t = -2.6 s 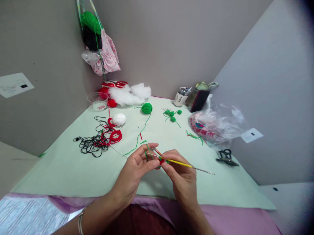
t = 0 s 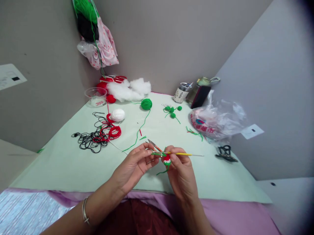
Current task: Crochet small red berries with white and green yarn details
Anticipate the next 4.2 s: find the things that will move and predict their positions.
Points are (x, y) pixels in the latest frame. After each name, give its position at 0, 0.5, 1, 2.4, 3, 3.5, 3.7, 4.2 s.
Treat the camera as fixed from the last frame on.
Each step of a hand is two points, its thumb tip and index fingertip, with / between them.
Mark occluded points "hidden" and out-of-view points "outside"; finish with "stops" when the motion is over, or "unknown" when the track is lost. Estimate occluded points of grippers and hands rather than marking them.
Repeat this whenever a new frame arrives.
yellow-handled crochet hook: (181, 154) (184, 154) (186, 154) (177, 160) (179, 163) (178, 167) (182, 170) (189, 172)
small red, white and green crochet piece: (166, 159) (169, 158) (166, 156) (158, 158) (157, 161) (157, 159) (159, 161) (164, 166)
left hand: (155, 150)/(152, 148) (148, 144)/(149, 143) (156, 160)/(157, 151) (154, 160)/(157, 156) (156, 156)/(158, 157) (162, 159)/(152, 156) (164, 165)/(150, 156) (123, 118)/(139, 128)
right hand: (170, 155)/(171, 154) (171, 153)/(172, 152) (171, 151)/(172, 149) (158, 157)/(160, 154) (160, 158)/(160, 157) (160, 159)/(160, 157) (163, 159)/(165, 159) (168, 163)/(171, 166)

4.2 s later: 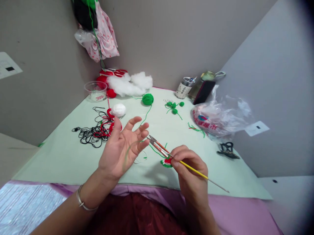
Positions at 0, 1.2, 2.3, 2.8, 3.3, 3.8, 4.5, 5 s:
yellow-handled crochet hook: (193, 170) (190, 188) (195, 198) (198, 193) (191, 204) (181, 204) (209, 187) (208, 190)
small red, white and green crochet piece: (167, 163) (159, 158) (160, 156) (158, 156) (161, 156) (165, 161) (159, 156) (162, 158)
left hand: (125, 113)/(141, 123) (169, 161)/(168, 142) (156, 155)/(169, 144) (164, 157)/(164, 145) (162, 157)/(163, 145) (169, 162)/(167, 142) (160, 157)/(167, 144) (167, 157)/(169, 142)
right hand: (171, 160)/(175, 162) (169, 164)/(163, 160) (173, 174)/(164, 169) (172, 169)/(162, 167) (172, 175)/(161, 171) (167, 172)/(160, 168) (181, 170)/(172, 168) (180, 172)/(172, 170)

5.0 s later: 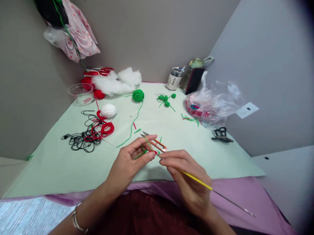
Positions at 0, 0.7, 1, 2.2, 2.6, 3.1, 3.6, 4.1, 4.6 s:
yellow-handled crochet hook: (195, 179) (194, 162) (197, 175) (196, 169) (197, 170) (192, 189) (194, 174) (196, 166) (188, 166)
small red, white and green crochet piece: (152, 153) (151, 154) (152, 152) (152, 156) (153, 156) (153, 154) (153, 152) (153, 153) (158, 158)
left hand: (156, 152)/(157, 136) (156, 155)/(159, 140) (158, 154)/(157, 136) (157, 155)/(158, 142) (158, 155)/(159, 144) (159, 151)/(159, 139) (157, 151)/(157, 140) (159, 152)/(156, 141) (164, 159)/(159, 138)
right hand: (169, 164)/(160, 165) (173, 157)/(168, 157) (170, 163)/(161, 163) (172, 163)/(165, 161) (172, 163)/(166, 162) (167, 169)/(158, 163) (171, 163)/(163, 159) (176, 160)/(169, 158) (167, 157)/(161, 156)

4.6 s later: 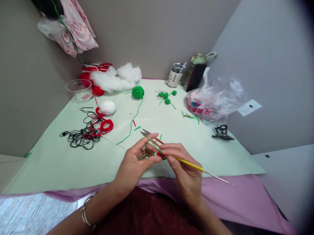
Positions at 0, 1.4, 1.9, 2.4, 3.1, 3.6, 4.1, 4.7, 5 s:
yellow-handled crochet hook: (189, 164) (175, 194) (195, 181) (194, 184) (190, 160) (182, 176) (189, 167) (172, 179) (191, 154)
small red, white and green crochet piece: (158, 155) (160, 158) (155, 152) (153, 151) (159, 155) (159, 159) (161, 156) (158, 158) (158, 157)
left hand: (164, 156)/(159, 136) (165, 158)/(162, 137) (160, 153)/(157, 134) (156, 152)/(156, 134) (163, 155)/(162, 141) (162, 149)/(164, 139) (162, 149)/(164, 139) (161, 147)/(161, 136) (162, 149)/(160, 135)
right hand: (167, 154)/(161, 153) (163, 165)/(154, 163) (169, 164)/(160, 161) (168, 165)/(160, 161) (169, 153)/(163, 153) (165, 158)/(158, 153) (168, 154)/(163, 149) (162, 156)/(154, 152) (172, 150)/(165, 150)

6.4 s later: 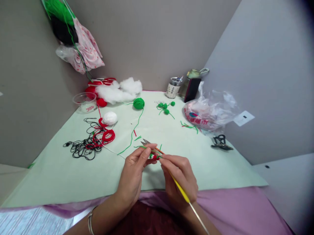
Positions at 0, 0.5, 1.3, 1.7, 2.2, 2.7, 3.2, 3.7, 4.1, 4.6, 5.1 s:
yellow-handled crochet hook: (180, 188) (196, 166) (191, 166) (189, 171) (194, 157) (190, 167) (191, 163) (183, 185) (188, 178) (185, 183) (194, 162)
small red, white and green crochet piece: (154, 157) (164, 155) (158, 158) (159, 164) (155, 167) (159, 167) (160, 164) (159, 167) (158, 168) (158, 166) (154, 169)
left hand: (153, 147)/(156, 147) (156, 150)/(156, 139) (160, 157)/(150, 134) (163, 156)/(150, 132) (159, 158)/(155, 137) (162, 160)/(155, 141) (160, 156)/(158, 147) (162, 157)/(150, 133) (162, 157)/(153, 137) (160, 155)/(153, 138) (160, 161)/(158, 141)
right hand: (164, 166)/(158, 160) (174, 155)/(168, 155) (170, 158)/(166, 159) (167, 160)/(161, 158) (180, 154)/(172, 156) (169, 159)/(163, 159) (172, 158)/(165, 158) (164, 164)/(157, 157) (165, 162)/(160, 158) (164, 165)/(160, 160) (179, 158)/(172, 159)

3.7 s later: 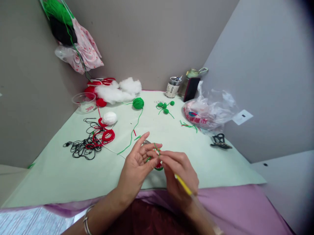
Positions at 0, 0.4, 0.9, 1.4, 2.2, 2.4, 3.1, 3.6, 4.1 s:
yellow-handled crochet hook: (182, 183) (187, 176) (184, 181) (193, 160) (193, 163) (195, 161) (191, 163) (193, 166) (193, 167)
small red, white and green crochet piece: (159, 166) (158, 167) (157, 165) (154, 167) (158, 172) (155, 171) (161, 170) (160, 168) (163, 164)
left hand: (162, 155)/(149, 133) (161, 155)/(153, 136) (160, 154)/(152, 137) (159, 160)/(158, 140) (163, 163)/(161, 143) (160, 162)/(159, 143) (164, 164)/(155, 156) (164, 162)/(163, 148) (166, 163)/(165, 153)
right hand: (163, 162)/(156, 156) (165, 160)/(159, 157) (164, 164)/(159, 158) (178, 156)/(171, 157) (175, 158)/(170, 158) (178, 157)/(173, 157) (174, 157)/(168, 158) (174, 161)/(168, 162) (174, 161)/(167, 162)

